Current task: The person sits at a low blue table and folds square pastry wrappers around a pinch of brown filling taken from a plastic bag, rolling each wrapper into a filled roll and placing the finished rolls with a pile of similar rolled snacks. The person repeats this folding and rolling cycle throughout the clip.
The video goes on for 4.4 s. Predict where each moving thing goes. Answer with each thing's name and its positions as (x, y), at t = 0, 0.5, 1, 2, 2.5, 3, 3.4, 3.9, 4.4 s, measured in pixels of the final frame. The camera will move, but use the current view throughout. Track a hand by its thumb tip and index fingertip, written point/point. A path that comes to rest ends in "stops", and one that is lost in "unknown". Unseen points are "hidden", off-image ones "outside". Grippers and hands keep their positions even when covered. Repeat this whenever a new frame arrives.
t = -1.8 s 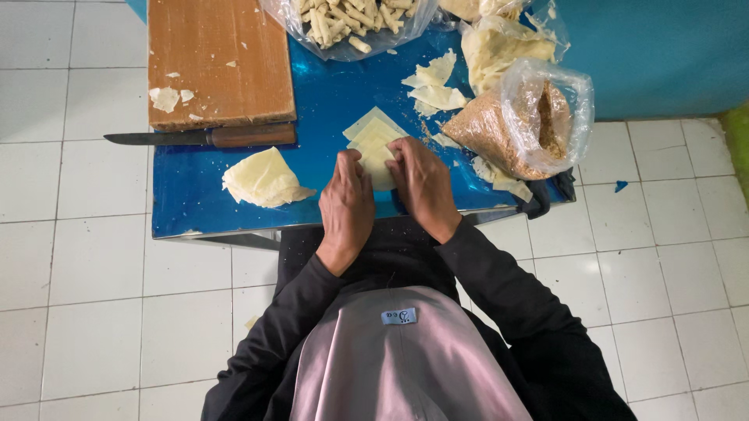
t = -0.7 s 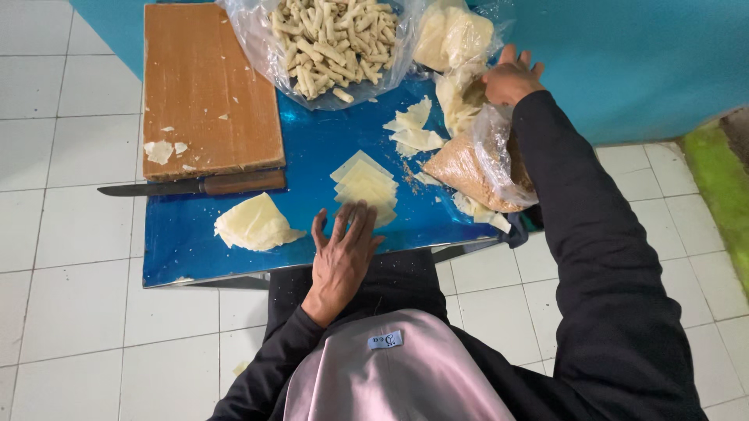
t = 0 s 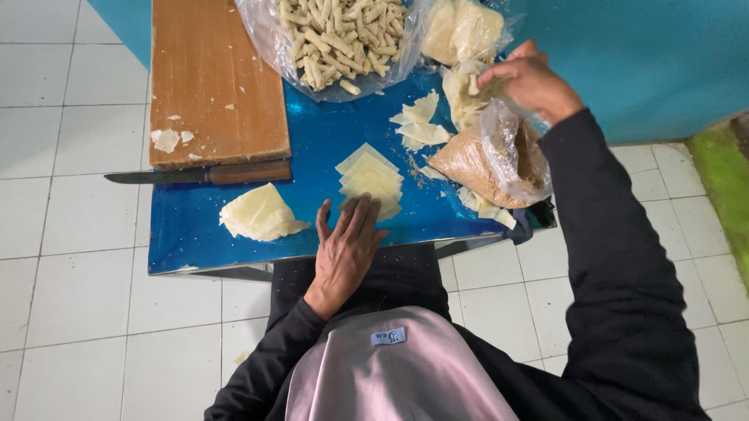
left hand: (382, 232)/(375, 200) (378, 230)/(367, 199) (376, 225)/(363, 189) (376, 223)/(358, 191) (375, 223)/(358, 192) (370, 222)/(356, 191) (363, 218)/(352, 191) (348, 213)/(332, 196) (347, 211)/(342, 201)
right hand: (507, 89)/(478, 88) (400, 197)/(375, 175) (412, 192)/(369, 183) (417, 175)/(367, 169) (411, 142)/(365, 131) (409, 151)/(368, 134) (432, 135)/(411, 118) (513, 154)/(512, 152) (535, 148)/(516, 146)

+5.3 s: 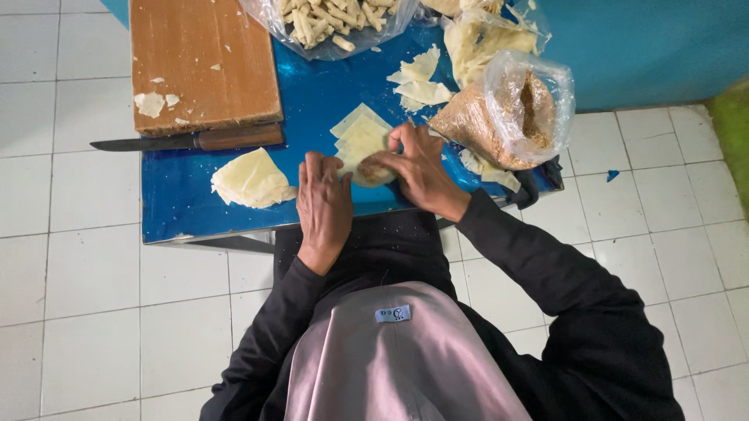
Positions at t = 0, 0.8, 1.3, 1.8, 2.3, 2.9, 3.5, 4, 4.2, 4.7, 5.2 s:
square pale yellow pastry wrapper: (366, 156) (366, 156) (366, 156) (372, 158) (371, 159) (372, 160) (370, 157) (370, 155) (372, 154) (371, 150) (371, 137)
left hand: (349, 178)/(338, 168) (342, 175)/(342, 168) (352, 166)/(348, 166) (365, 187)/(358, 159) (370, 193)/(366, 166) (362, 161)/(363, 160) (368, 164)/(365, 159) (366, 159)/(363, 157) (366, 169)/(364, 157) (367, 161)/(365, 151) (351, 172)/(342, 153)
right hand: (398, 168)/(367, 163) (427, 169)/(401, 160) (398, 172)/(401, 166) (389, 173)/(395, 166) (386, 173)/(384, 170) (380, 169)/(378, 165) (376, 168)/(377, 163) (376, 167)/(379, 159) (376, 163)/(377, 156) (382, 158)/(377, 147) (389, 151)/(371, 136)

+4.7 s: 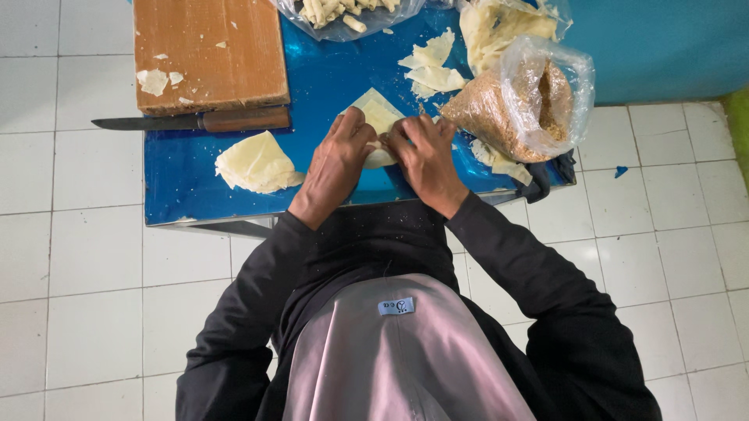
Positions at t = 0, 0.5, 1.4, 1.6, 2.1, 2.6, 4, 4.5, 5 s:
left hand: (374, 149)/(372, 138) (357, 160)/(349, 139) (355, 157)/(344, 157) (352, 154)/(345, 155) (356, 152)/(347, 145) (359, 150)/(352, 140) (363, 161)/(373, 147) (366, 142)/(369, 142) (371, 157)/(371, 147)
right hand: (389, 147)/(384, 134) (396, 139)/(379, 123) outside (562, 104)/(549, 111) (543, 119)/(548, 119) (380, 146)/(377, 146) (392, 163)/(392, 150) (383, 141)/(385, 138) (386, 153)/(384, 146)

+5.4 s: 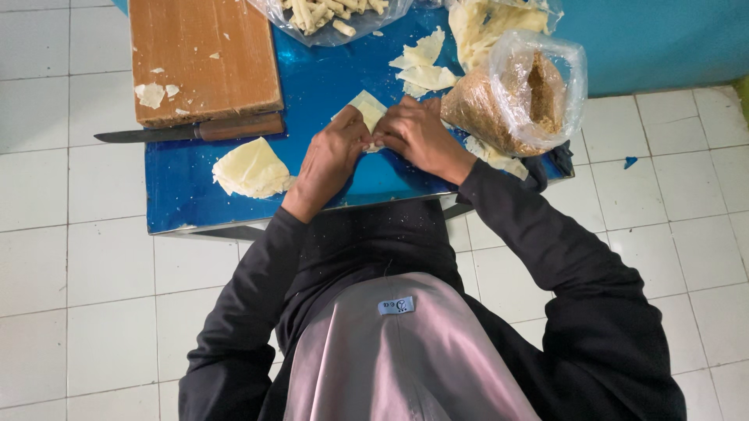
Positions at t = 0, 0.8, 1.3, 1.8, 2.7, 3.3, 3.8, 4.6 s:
left hand: (367, 145)/(364, 142) (365, 139)/(363, 136) (363, 137)/(363, 136) (362, 138)/(363, 138) (363, 138)/(364, 137) (361, 152)/(362, 134) (351, 179)/(368, 150) (347, 170)/(353, 148)
right hand: (377, 144)/(380, 140) (381, 150)/(376, 127) (394, 147)/(378, 124) (391, 147)/(382, 129) (379, 150)/(380, 138) (374, 148)/(375, 139) (374, 144)/(375, 137) (377, 143)/(381, 138)

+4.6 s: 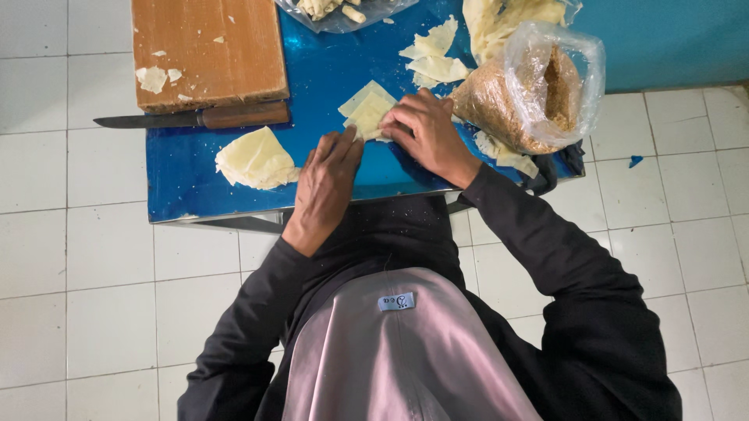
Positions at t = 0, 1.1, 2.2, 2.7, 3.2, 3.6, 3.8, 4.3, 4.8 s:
square pale yellow pastry wrapper: (372, 132) (391, 158) (375, 141) hidden hidden hidden hidden hidden hidden
left hand: (351, 162)/(358, 140) (391, 173)/(388, 166) (351, 153)/(360, 132) (356, 140)/(346, 132) (354, 135)/(352, 122) (355, 134)/(346, 112) (350, 138)/(344, 114) (351, 143)/(344, 111) (349, 142)/(343, 104)
right hand: (382, 135)/(387, 130) (401, 173)/(395, 160) (397, 154)/(377, 133) (554, 25)/(556, 32) (550, 115)/(552, 114) (550, 91)/(552, 91) (461, 88)/(467, 89) (393, 135)/(372, 127) (407, 129)/(408, 115)

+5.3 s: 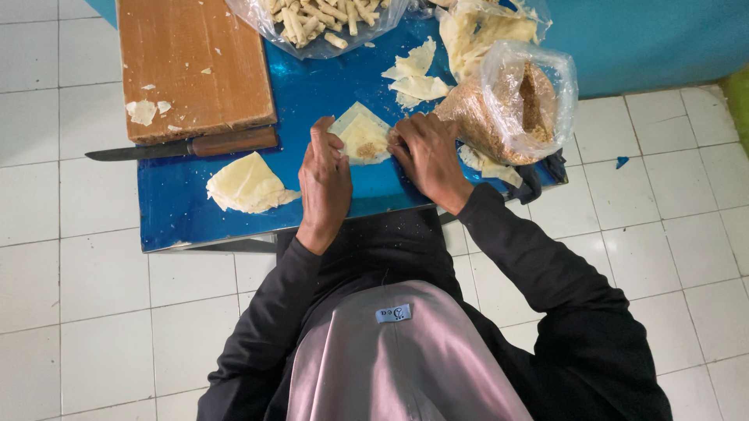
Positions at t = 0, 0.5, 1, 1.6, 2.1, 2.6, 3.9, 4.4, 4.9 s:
square pale yellow pastry wrapper: (362, 138) (367, 138) (365, 139) (366, 139) (367, 141) (367, 140) (362, 127) (362, 123) hidden
left hand: (340, 158)/(332, 118) (351, 157)/(344, 118) (366, 169)/(356, 129) (367, 168)/(362, 146) (359, 140)/(359, 139) (367, 147)/(361, 143) (357, 180)/(363, 148) (358, 179)/(364, 150) (352, 155)/(342, 141)
right hand: (390, 149)/(396, 141) (389, 143)/(392, 137) (385, 144)/(387, 138) (380, 141)/(386, 141) (377, 144)/(374, 138) (371, 147)/(373, 138) (400, 128)/(366, 102) (375, 125)/(352, 85) unknown

